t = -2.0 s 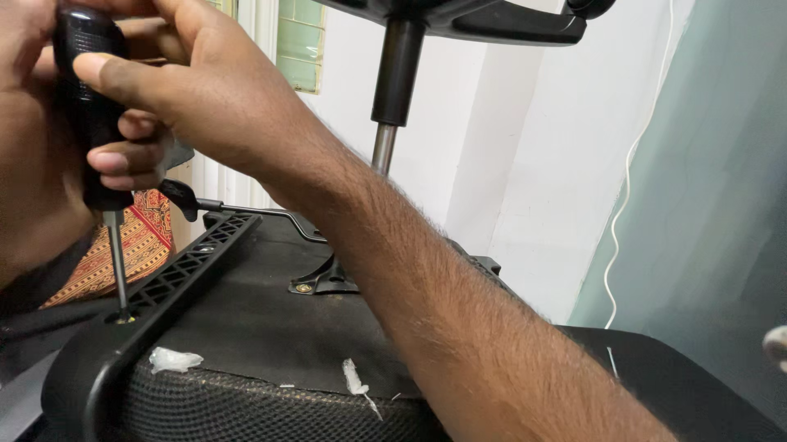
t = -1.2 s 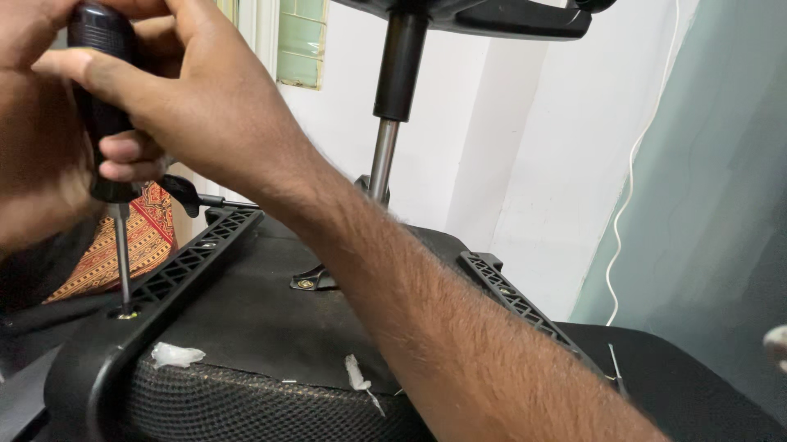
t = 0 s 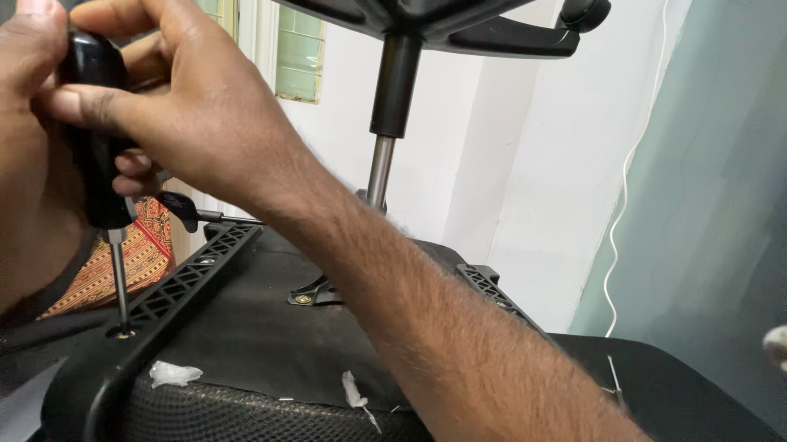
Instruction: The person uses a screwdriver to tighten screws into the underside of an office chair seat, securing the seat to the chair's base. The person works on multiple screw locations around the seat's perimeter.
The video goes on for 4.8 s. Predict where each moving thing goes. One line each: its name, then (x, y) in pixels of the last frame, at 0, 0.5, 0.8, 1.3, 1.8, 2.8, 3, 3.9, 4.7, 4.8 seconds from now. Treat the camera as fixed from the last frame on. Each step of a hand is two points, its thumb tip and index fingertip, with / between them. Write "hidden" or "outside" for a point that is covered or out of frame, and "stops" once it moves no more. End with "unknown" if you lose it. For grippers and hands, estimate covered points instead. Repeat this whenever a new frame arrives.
large black-handled screwdriver: (107, 190) (123, 189) (119, 196) (213, 216) (363, 313) hidden hidden (366, 312) stops
brass screw: (124, 334) (132, 332) (134, 334) (152, 325) hidden hidden hidden hidden hidden hidden
left hand: (51, 36)/(143, 106) (81, 44)/(151, 101) (92, 55)/(175, 112) (239, 139)/(282, 169) (388, 333)/(400, 308) (483, 325)/(468, 314) (484, 322)/(468, 313) (479, 329)/(464, 323) (459, 310)/(449, 301) (452, 293)/(442, 288)
right hand: (76, 97)/(83, 31) (110, 96)/(133, 33) (121, 118)/(143, 52) (239, 162)/(245, 138) (420, 338)/(423, 312) (546, 425)/(544, 404) (554, 414)/(548, 418) (602, 396)/(597, 383) (551, 275)/(553, 283) (523, 251)/(526, 261)

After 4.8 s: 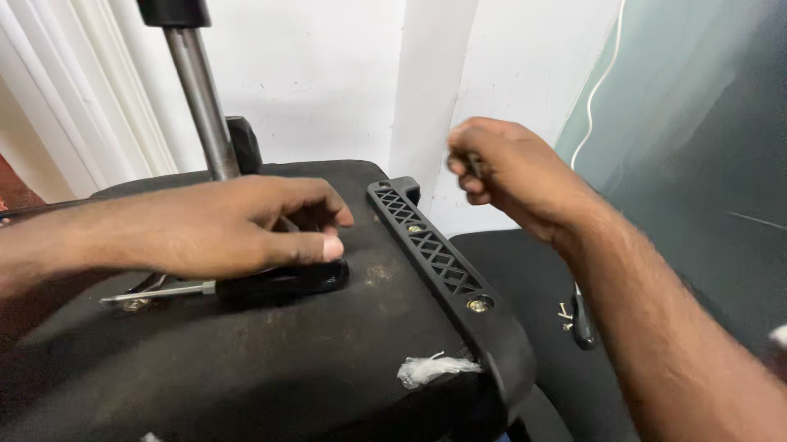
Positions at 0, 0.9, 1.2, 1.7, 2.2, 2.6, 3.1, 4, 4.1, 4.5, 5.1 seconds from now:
large black-handled screwdriver: (234, 287) (234, 287) (267, 267) (303, 229) (328, 119) (297, 87) (239, 63) (31, 30) (46, 38) (58, 66) (93, 79)
brass screw: hidden (232, 307) (239, 304) (233, 294) (228, 284) (177, 241) (112, 186) (28, 180) (32, 177) hidden hidden
brass screw: hidden (285, 317) (254, 273) stops
left hand: (334, 252)/(337, 230) (214, 271)/(243, 258) (229, 316)/(233, 289) (257, 330)/(222, 309) (233, 314)/(204, 302) (242, 300)/(213, 300) (113, 176)/(116, 196) (28, 175)/(29, 168) (22, 176)/(23, 171) (36, 176)/(43, 178) (46, 168)/(58, 176)
right hand: (458, 147)/(463, 163) (230, 322)/(242, 285) (276, 289)/(277, 244) (297, 244)/(307, 225) (370, 55)/(363, 82) outside/(318, 21) outside outside outside outside outside

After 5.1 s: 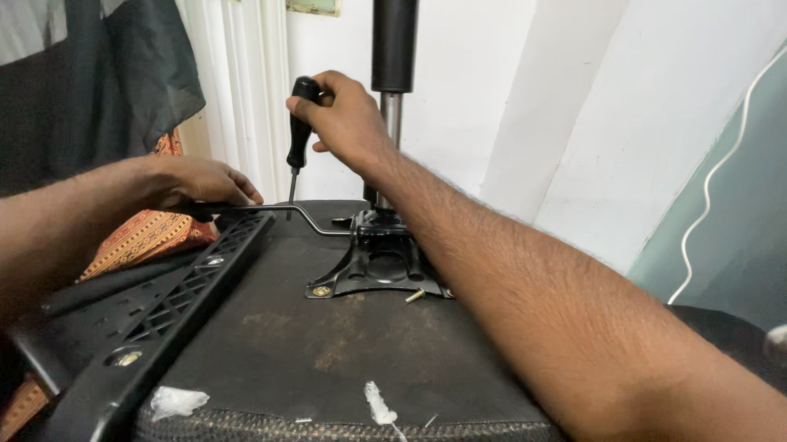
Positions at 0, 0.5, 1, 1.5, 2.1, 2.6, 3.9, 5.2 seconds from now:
left hand: (253, 207)/(254, 214) (248, 213)/(253, 227) (240, 212)/(245, 221) (239, 205)/(245, 214) (236, 201)/(243, 211) (237, 206)/(242, 217) (269, 212)/(269, 217) (276, 208)/(274, 218)
right hand: (293, 100)/(306, 94) (291, 115)/(304, 107) (287, 105)/(302, 104) (289, 97)/(304, 95) (290, 98)/(303, 96) (292, 93)/(307, 90) (302, 94)/(315, 92) (277, 86)/(286, 58)

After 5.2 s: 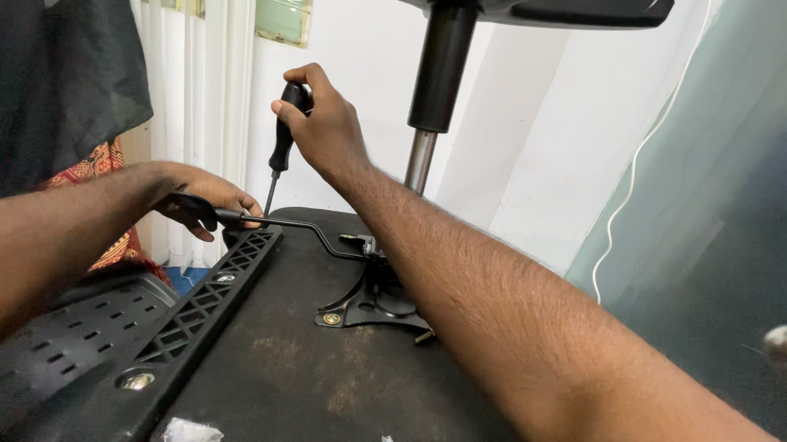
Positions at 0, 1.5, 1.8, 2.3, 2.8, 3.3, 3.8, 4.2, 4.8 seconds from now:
large black-handled screwdriver: (280, 155) (263, 152) (261, 158) (259, 158) (261, 159) (258, 164) (255, 161) (254, 160) (268, 158)
left hand: (258, 221)/(253, 230) (288, 138)/(277, 135) (288, 127)/(280, 130) (285, 133)/(273, 133) (287, 128)/(279, 131) (288, 141)/(284, 138) (292, 133)/(283, 133) (282, 122)/(283, 125) (301, 139)/(270, 127)
right hand: (277, 103)/(287, 76) (256, 97)/(259, 74) (237, 96)/(266, 86) (256, 100)/(253, 77) (250, 97)/(259, 82) (238, 101)/(260, 89) (256, 99)/(242, 76) (230, 97)/(253, 85) (241, 94)/(273, 91)

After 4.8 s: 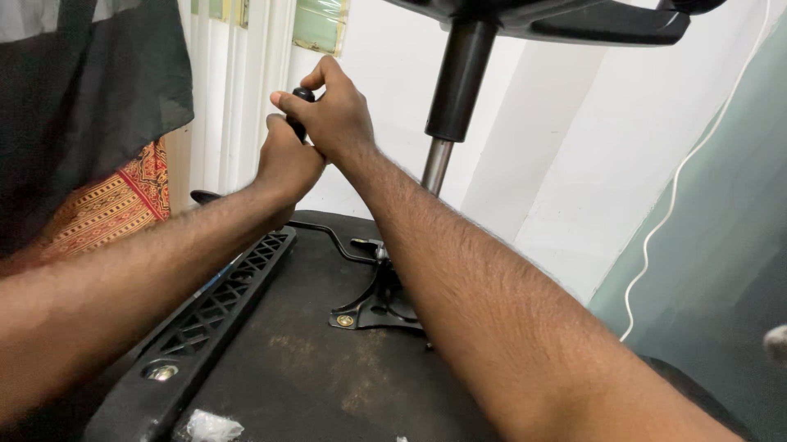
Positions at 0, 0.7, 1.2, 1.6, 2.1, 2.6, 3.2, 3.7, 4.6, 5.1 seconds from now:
large black-handled screwdriver: (293, 157) (284, 159) (285, 155) (284, 157) (292, 157) (293, 155) (299, 157) (303, 158) (317, 158) (304, 153)
left hand: (325, 141)/(297, 128) (316, 143)/(312, 142) (313, 131)/(308, 132) (315, 137)/(305, 136) (326, 140)/(315, 144) (318, 144)/(298, 131) (334, 149)/(328, 147) (336, 136)/(320, 123) (342, 135)/(334, 134) (333, 143)/(332, 142)
right hand: (272, 95)/(302, 93) (284, 101)/(279, 81) (284, 104)/(281, 81) (281, 99)/(290, 84) (293, 99)/(288, 83) (280, 102)/(293, 82) (314, 106)/(298, 79) (289, 102)/(317, 95) (303, 103)/(331, 92) (311, 105)/(304, 76)

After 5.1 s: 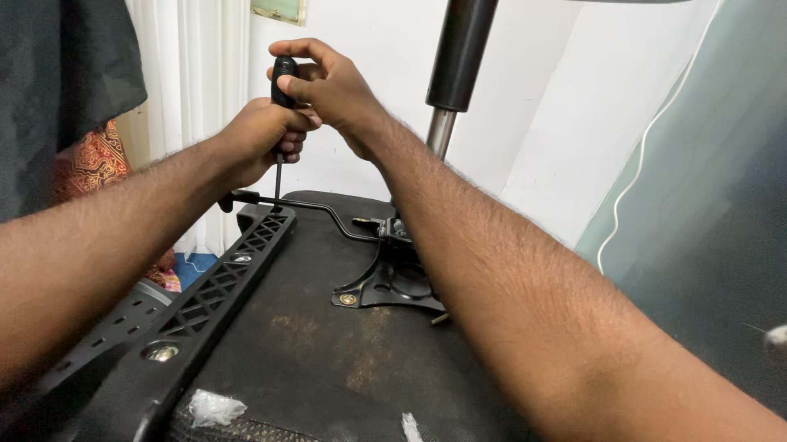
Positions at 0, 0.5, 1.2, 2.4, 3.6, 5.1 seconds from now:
left hand: (313, 122)/(311, 121) (312, 120)/(311, 111) (305, 126)/(289, 104) (304, 123)/(295, 125) (310, 124)/(307, 127) (304, 117)/(296, 120)
right hand: (286, 81)/(277, 49) (271, 78)/(283, 59) (242, 81)/(274, 70) (282, 83)/(272, 48) (283, 86)/(274, 53) (276, 85)/(276, 60)

